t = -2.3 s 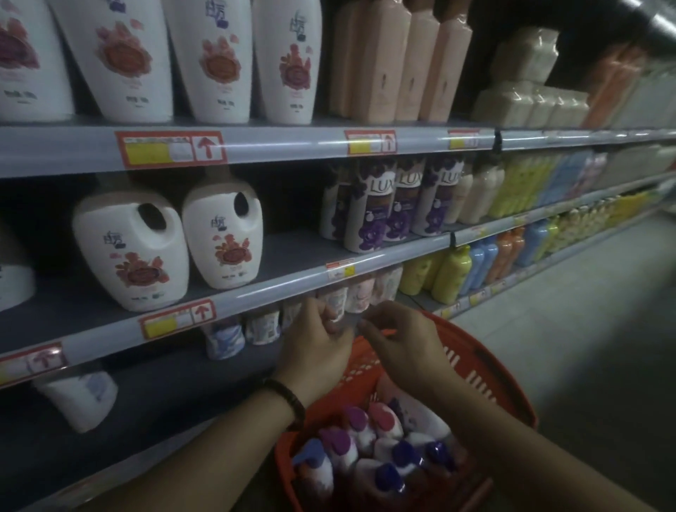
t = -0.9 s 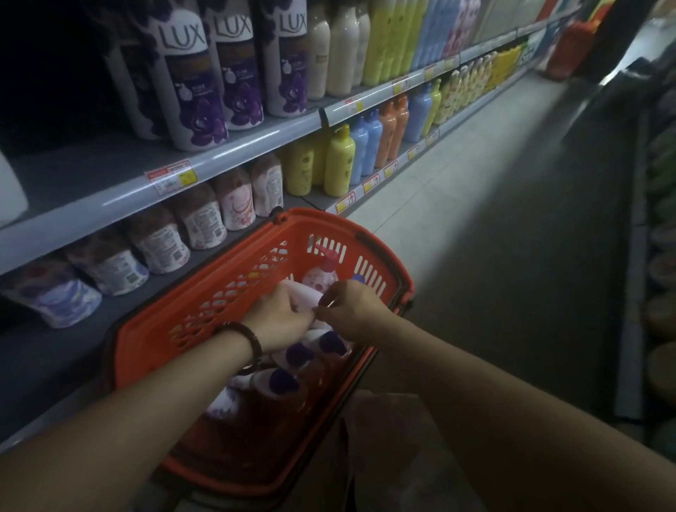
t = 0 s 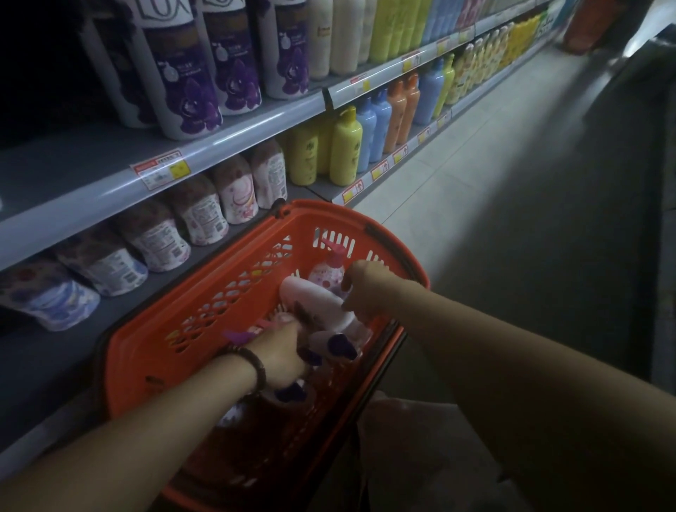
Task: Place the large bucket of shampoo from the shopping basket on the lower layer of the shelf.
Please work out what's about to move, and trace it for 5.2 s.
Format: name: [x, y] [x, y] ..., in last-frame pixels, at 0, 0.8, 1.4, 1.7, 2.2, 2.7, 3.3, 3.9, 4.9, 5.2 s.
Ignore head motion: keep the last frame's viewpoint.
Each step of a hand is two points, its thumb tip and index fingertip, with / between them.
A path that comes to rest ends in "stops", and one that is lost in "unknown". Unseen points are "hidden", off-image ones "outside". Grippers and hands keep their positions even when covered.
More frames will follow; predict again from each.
large white shampoo jug with purple label: [317, 303] [303, 296] [300, 297] [294, 296] [292, 297] [295, 289] [271, 311] [227, 343] [10, 292] outside
left hand: [310, 364]/[309, 345] [298, 367]/[299, 350] [291, 363]/[295, 348] [292, 355]/[291, 339] [286, 344]/[283, 324] [274, 338]/[259, 284] [269, 360]/[255, 269] [228, 387]/[225, 306] [11, 310]/[6, 264] outside
right hand: [343, 305]/[349, 288] [325, 299]/[330, 282] [323, 297]/[326, 284] [301, 305]/[315, 285] [293, 300]/[303, 281] [292, 284]/[315, 262] [248, 304]/[278, 279] [200, 334]/[212, 288] [53, 302]/[35, 264] outside

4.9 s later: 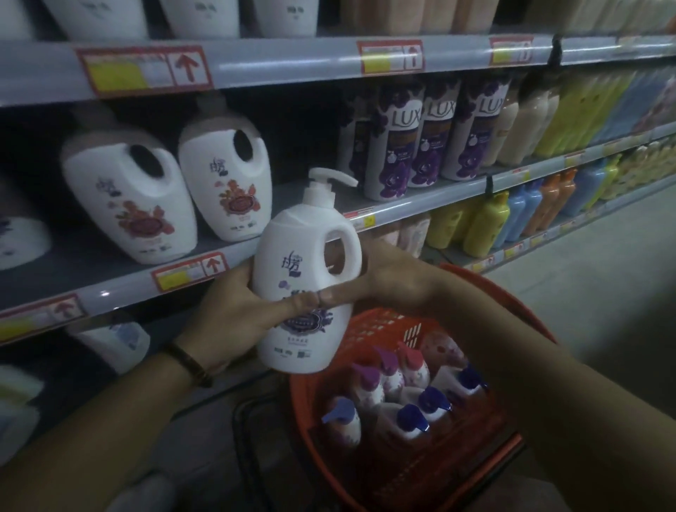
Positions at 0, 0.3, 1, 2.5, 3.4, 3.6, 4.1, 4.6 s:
large white shampoo jug with purple label: [304, 287] [253, 259] [187, 267] outside outside outside [2, 246] outside
left hand: [317, 300]/[304, 269] [259, 270]/[239, 241] [135, 304]/[136, 251] outside outside outside outside outside
right hand: [325, 300]/[313, 273] [269, 293]/[264, 266] [157, 297]/[162, 270] outside outside outside outside outside/[1, 242]

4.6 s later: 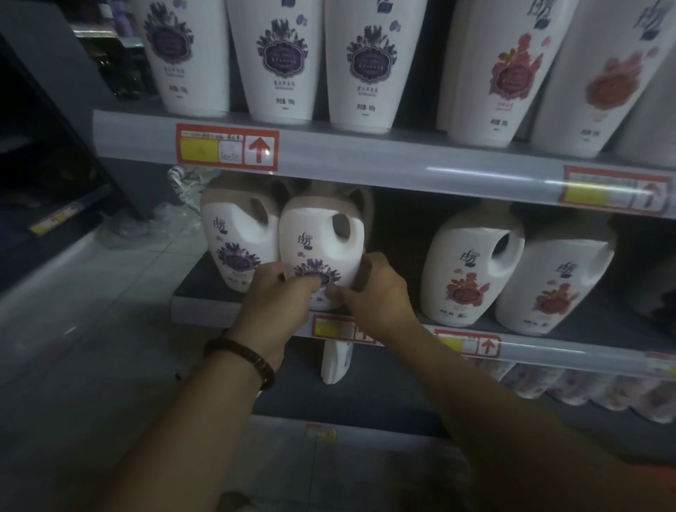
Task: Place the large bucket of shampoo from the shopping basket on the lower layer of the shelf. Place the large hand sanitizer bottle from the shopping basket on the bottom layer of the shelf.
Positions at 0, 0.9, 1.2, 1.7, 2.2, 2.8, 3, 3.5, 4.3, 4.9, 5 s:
large white shampoo jug with purple label: [321, 245] [328, 273] stops
white lemon hand sanitizer pump bottle: [336, 361] [336, 361] [336, 361] [336, 361] [338, 348] [332, 344] [328, 341] [312, 338] [295, 338] stops
left hand: [323, 282]/[323, 274] [316, 392]/[322, 383] [310, 397]/[314, 386] [318, 389]/[309, 361] [334, 369]/[328, 345] [331, 377]/[323, 351] [319, 373]/[315, 353] [313, 358]/[301, 332] [316, 366]/[275, 334] [282, 397]/[279, 383] [256, 404]/[250, 397]
right hand: [331, 288]/[358, 263] [335, 386]/[342, 379] [339, 393]/[345, 385] [337, 384]/[349, 371] [323, 360]/[352, 336] [316, 359]/[338, 340] [312, 357]/[328, 343] [309, 356]/[315, 335] [296, 347]/[303, 332] [293, 362]/[307, 347] [283, 376]/[292, 366]

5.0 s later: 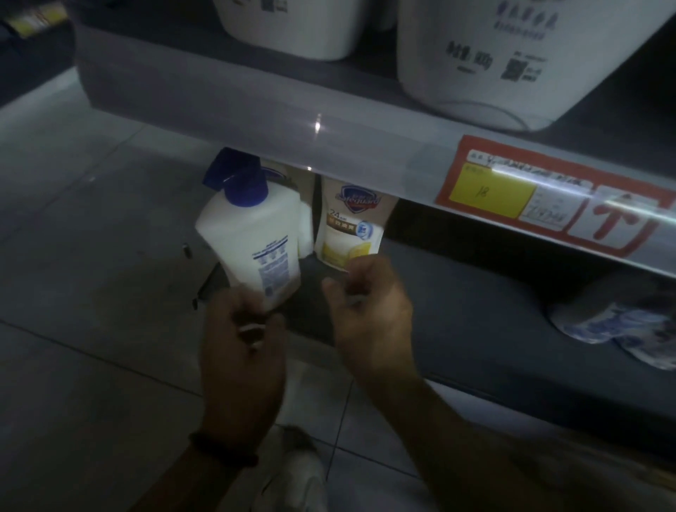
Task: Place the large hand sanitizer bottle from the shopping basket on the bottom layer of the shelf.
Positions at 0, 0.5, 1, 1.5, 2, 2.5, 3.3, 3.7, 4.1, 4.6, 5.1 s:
white hand sanitizer bottle with blue pump: [254, 243] [254, 241] [248, 238] [253, 230] [259, 231] [258, 232] [254, 226] [252, 224] [254, 233] stops
left hand: [278, 319]/[268, 308] [238, 284]/[228, 249] [233, 288]/[228, 253] [249, 299]/[242, 269] [252, 292]/[240, 261] [258, 264]/[261, 227] [282, 259]/[257, 226] [291, 261]/[257, 224] [260, 303]/[262, 264] [299, 352]/[305, 318] [545, 509]/[599, 462]
right hand: [329, 284]/[347, 272] [249, 295]/[284, 255] [246, 290]/[280, 244] [248, 286]/[279, 227] [256, 277]/[279, 222] [262, 282]/[289, 257] [257, 281]/[296, 235] [263, 281]/[299, 235] [285, 311]/[290, 289] [361, 370]/[357, 363] outside

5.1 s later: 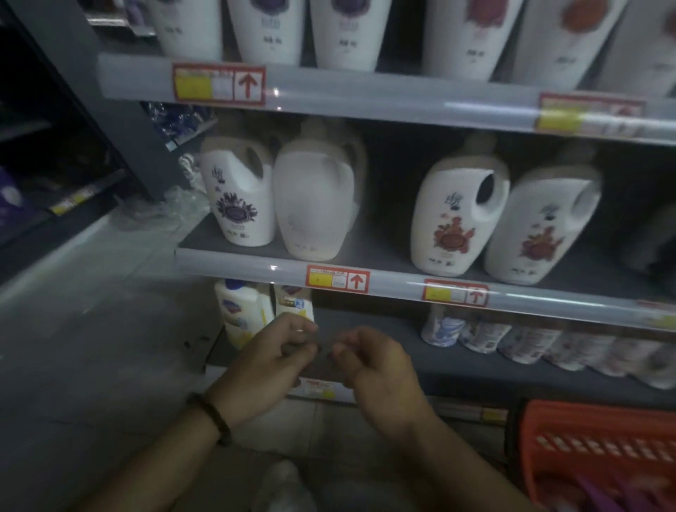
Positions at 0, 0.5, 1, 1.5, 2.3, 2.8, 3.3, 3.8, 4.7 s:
left hand: [314, 344]/[319, 330] [492, 334]/[498, 319] outside outside/[667, 499] outside outside outside outside outside
right hand: [338, 345]/[333, 348] [511, 346]/[503, 346] outside outside outside outside outside outside outside

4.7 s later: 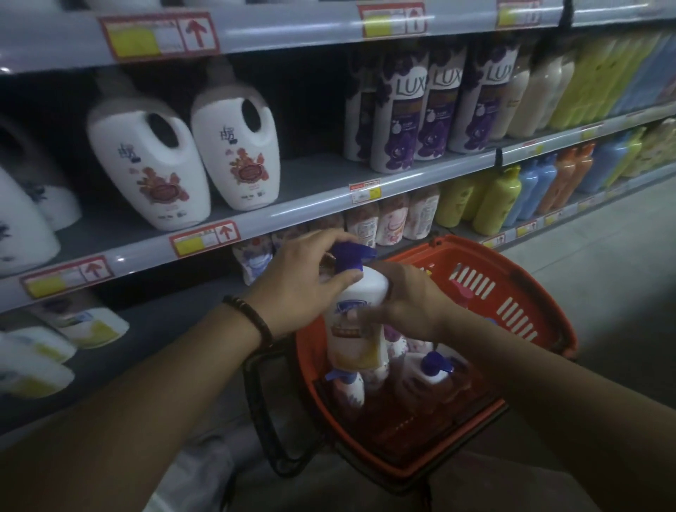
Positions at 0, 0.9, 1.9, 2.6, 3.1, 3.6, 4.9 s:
white hand sanitizer bottle with blue pump: [355, 317] [273, 288] [67, 343] [41, 349] [28, 345] [28, 342] [21, 340]
left hand: [360, 273]/[357, 238] [266, 282]/[261, 245] [95, 335]/[84, 302] [50, 356]/[43, 327] [41, 347]/[27, 327] [52, 351]/[50, 333] [65, 348]/[61, 340]
right hand: [353, 316]/[355, 289] [273, 274]/[280, 249] [113, 336]/[123, 297] [75, 359]/[85, 321] [58, 355]/[68, 319] [57, 343]/[71, 318] [51, 341]/[81, 319]

